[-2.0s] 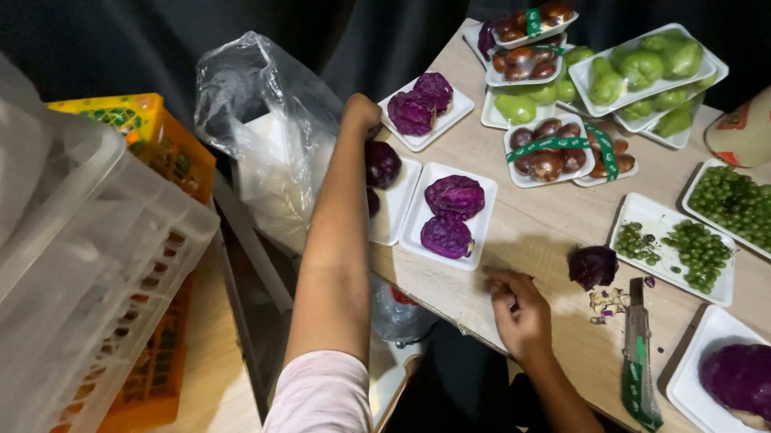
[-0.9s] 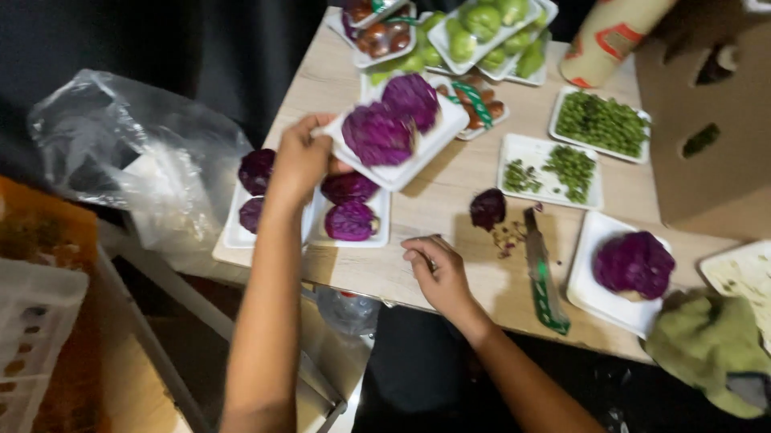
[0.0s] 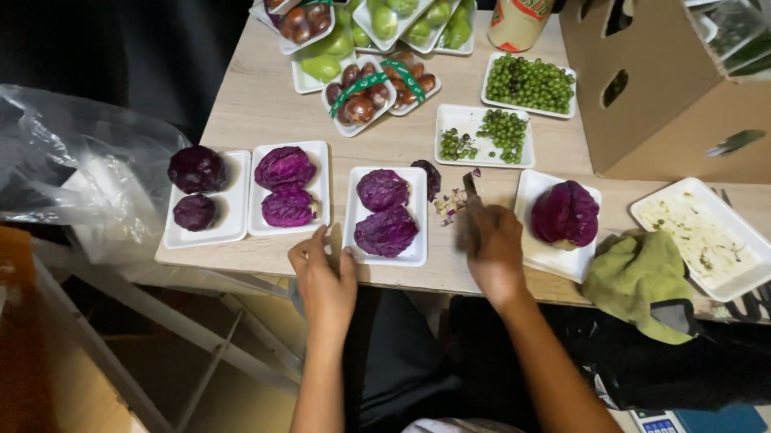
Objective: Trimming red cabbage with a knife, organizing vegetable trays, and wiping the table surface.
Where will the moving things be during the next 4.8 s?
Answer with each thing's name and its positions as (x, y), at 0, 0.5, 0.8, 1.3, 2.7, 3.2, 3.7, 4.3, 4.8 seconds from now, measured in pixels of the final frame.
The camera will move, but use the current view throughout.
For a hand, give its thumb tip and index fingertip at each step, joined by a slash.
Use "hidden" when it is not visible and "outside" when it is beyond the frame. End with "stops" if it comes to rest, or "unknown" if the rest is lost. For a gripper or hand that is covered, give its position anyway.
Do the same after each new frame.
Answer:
oblong red cabbage: (385, 232) (387, 230) (404, 237) (368, 233) (396, 211) (405, 206) (411, 204) (419, 204) (422, 207)
utility knife with green tape: (479, 223) (483, 227) (483, 216) (479, 218) (446, 264) (449, 258) (457, 246) (464, 233) (468, 229)
left hand: (347, 253)/(324, 228) (400, 249)/(377, 215) (423, 256)/(379, 238) (333, 244)/(388, 190) (428, 233)/(392, 170) (430, 223)/(397, 164) (417, 228)/(399, 171) (430, 234)/(416, 170) (432, 238)/(427, 178)
right hand: (469, 236)/(472, 207) (466, 228)/(469, 198) (478, 218)/(485, 175) (473, 208)/(481, 176) (437, 283)/(432, 191) (434, 279)/(434, 182) (434, 253)/(428, 180) (435, 241)/(430, 188) (445, 241)/(430, 183)

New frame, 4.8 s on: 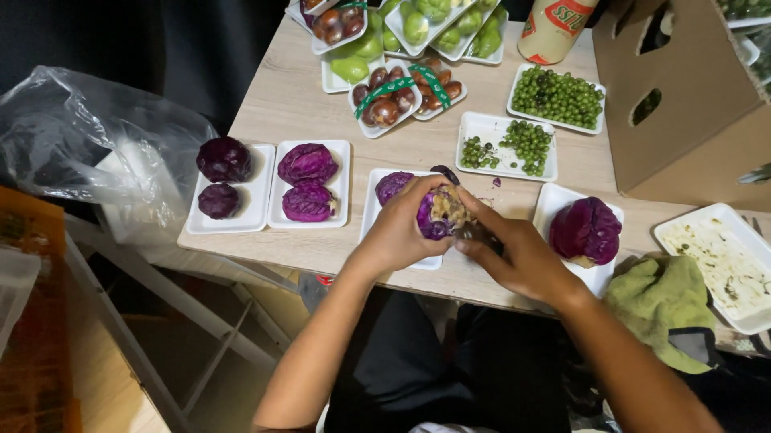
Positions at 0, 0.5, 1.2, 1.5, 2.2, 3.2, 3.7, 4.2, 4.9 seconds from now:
oblong red cabbage: (441, 212) (449, 209) (460, 212) (461, 214) (469, 217) (478, 212) (479, 199) (468, 198) (468, 194)
utility knife with green tape: (487, 237) (502, 230) (510, 225) (515, 226) (525, 259) (523, 274) (516, 245) (519, 242) (523, 244)
left hand: (449, 244)/(449, 183) (458, 236)/(458, 179) (464, 247)/(471, 196) (463, 248)/(468, 214) (464, 250)/(481, 206) (483, 222)/(488, 173) (482, 244)/(471, 141) (484, 243)/(460, 166) (474, 232)/(466, 157)
right hand: (462, 247)/(452, 188) (472, 232)/(467, 182) (481, 227)/(474, 186) (490, 227)/(481, 192) (509, 225)/(494, 206) (513, 217)/(495, 199) (497, 219)/(508, 176) (505, 218)/(511, 168) (506, 243)/(496, 187)

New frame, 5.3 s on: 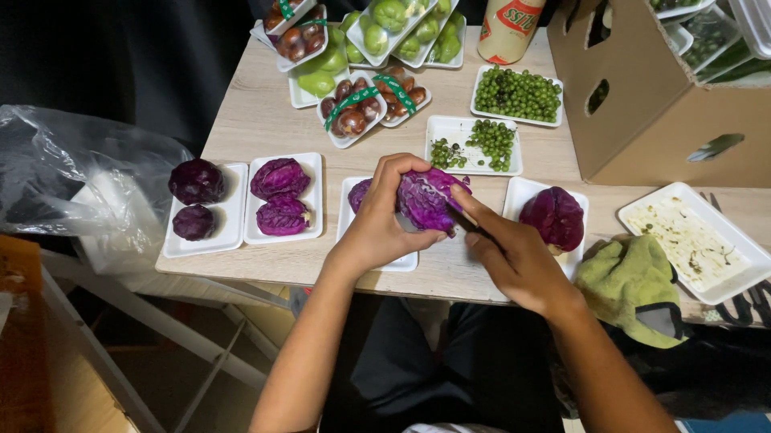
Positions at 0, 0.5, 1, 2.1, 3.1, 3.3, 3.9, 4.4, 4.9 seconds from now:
oblong red cabbage: (430, 200) (427, 205) (432, 204) (425, 201) (415, 206) (414, 205) (417, 207) (422, 202) (416, 197)
utility knife with green tape: (489, 239) (493, 241) (496, 235) (497, 273) (485, 243) (486, 242) (505, 268) (492, 266) (489, 259)
left hand: (438, 236)/(424, 168) (435, 245)/(423, 176) (443, 243)/(428, 172) (431, 241)/(408, 157) (426, 249)/(416, 172) (427, 248)/(417, 174) (426, 248)/(423, 177) (419, 234)/(410, 161) (403, 222)/(401, 160)
right hand: (474, 235)/(452, 186) (480, 240)/(464, 189) (477, 230)/(464, 186) (475, 218)/(473, 194) (470, 242)/(457, 192) (469, 236)/(455, 199) (487, 231)/(461, 192) (474, 213)/(463, 191) (476, 209)/(473, 181)

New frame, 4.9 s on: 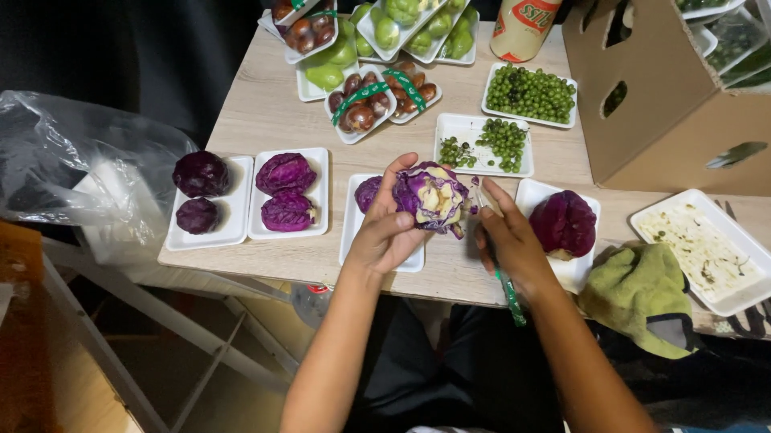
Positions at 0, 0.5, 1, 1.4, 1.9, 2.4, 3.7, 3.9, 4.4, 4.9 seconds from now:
oblong red cabbage: (429, 197) (427, 199) (415, 200) (409, 219) (407, 222) (421, 232) (327, 203) (321, 214) (343, 209) (378, 194)
round red cabbage: (376, 196) (376, 196) (376, 196) (376, 196) (376, 196) (376, 196) (376, 196) (376, 196) (382, 190) (423, 171)
utility knife with green tape: (499, 262) (491, 268) (471, 246) (464, 239) (440, 265) (460, 254) (452, 217) (449, 234) stops
left hand: (414, 223)/(414, 158) (434, 225)/(413, 162) (413, 227)/(394, 175) (409, 233)/(391, 184) (402, 217)/(417, 177) (419, 223)/(440, 187) (334, 197)/(303, 178) (333, 206)/(301, 189) (358, 203)/(328, 183) (404, 201)/(381, 165)
right hand: (488, 211)/(485, 181) (472, 217)/(471, 201) (460, 235)/(470, 204) (467, 232)/(467, 186) (446, 260)/(434, 203) (453, 249)/(447, 205) (428, 222)/(438, 182) (386, 229)/(379, 176) (388, 221)/(378, 167) (427, 171)/(435, 155)

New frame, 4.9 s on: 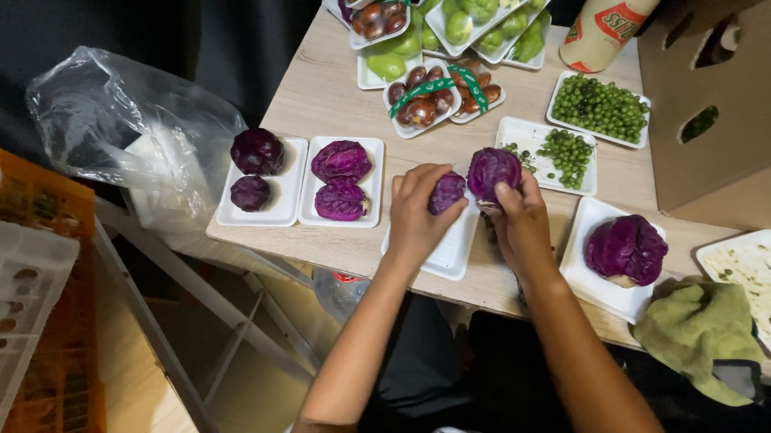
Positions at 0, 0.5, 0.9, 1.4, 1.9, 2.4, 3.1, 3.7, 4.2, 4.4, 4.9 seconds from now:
round red cabbage: (494, 176) (502, 189) (482, 225) (474, 222) (483, 238) (492, 228) (490, 221) (511, 230) (523, 228) stops
utility knife with green tape: (534, 247) (534, 247) (534, 247) (534, 247) (534, 247) (528, 240) (542, 228) (582, 269) (563, 264) (565, 258) (565, 248)
left hand: (466, 204)/(450, 165) (459, 239)/(431, 168) (484, 265)/(487, 189) (452, 243)/(467, 181) (456, 252)/(471, 194) (504, 277)/(481, 191) (501, 254)/(476, 187) (524, 272)/(501, 188) (528, 269)/(515, 192) (524, 267)/(514, 197) (523, 252)/(511, 187)
right hand: (497, 176)/(504, 161) (534, 189)/(501, 188) (545, 200)/(484, 213) (509, 224)/(497, 214) (525, 229)/(511, 210) (511, 253)/(524, 230) (541, 232)/(532, 199) (577, 260)/(568, 207) (543, 263)/(540, 190) (538, 258)/(532, 189) (524, 250)/(523, 190)

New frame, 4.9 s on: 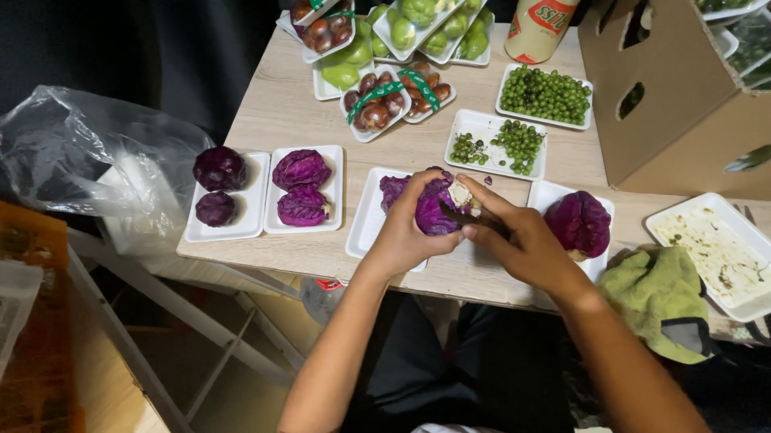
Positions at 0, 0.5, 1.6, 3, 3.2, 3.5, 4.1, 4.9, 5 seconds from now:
round red cabbage: (443, 207) (446, 213) (444, 227) (442, 211) (434, 200) (428, 189) (432, 191) (440, 199) (442, 202)
utility knife with green tape: (489, 225) (498, 219) (511, 240) (505, 265) (515, 261) (497, 277) (489, 270) (523, 265) (521, 263)
left hand: (465, 235)/(448, 175) (467, 245)/(452, 187) (452, 261)/(463, 204) (469, 254)/(446, 184) (463, 237)/(437, 172) (460, 212)/(429, 160) (459, 205)/(438, 166) (446, 217)/(441, 166) (447, 216)/(449, 165)
right hand: (464, 232)/(456, 176) (463, 223)/(456, 183) (480, 226)/(459, 198) (485, 210)/(479, 183) (506, 216)/(491, 178) (483, 257)/(470, 199) (474, 234)/(467, 187) (512, 217)/(511, 165) (502, 231)/(493, 175)

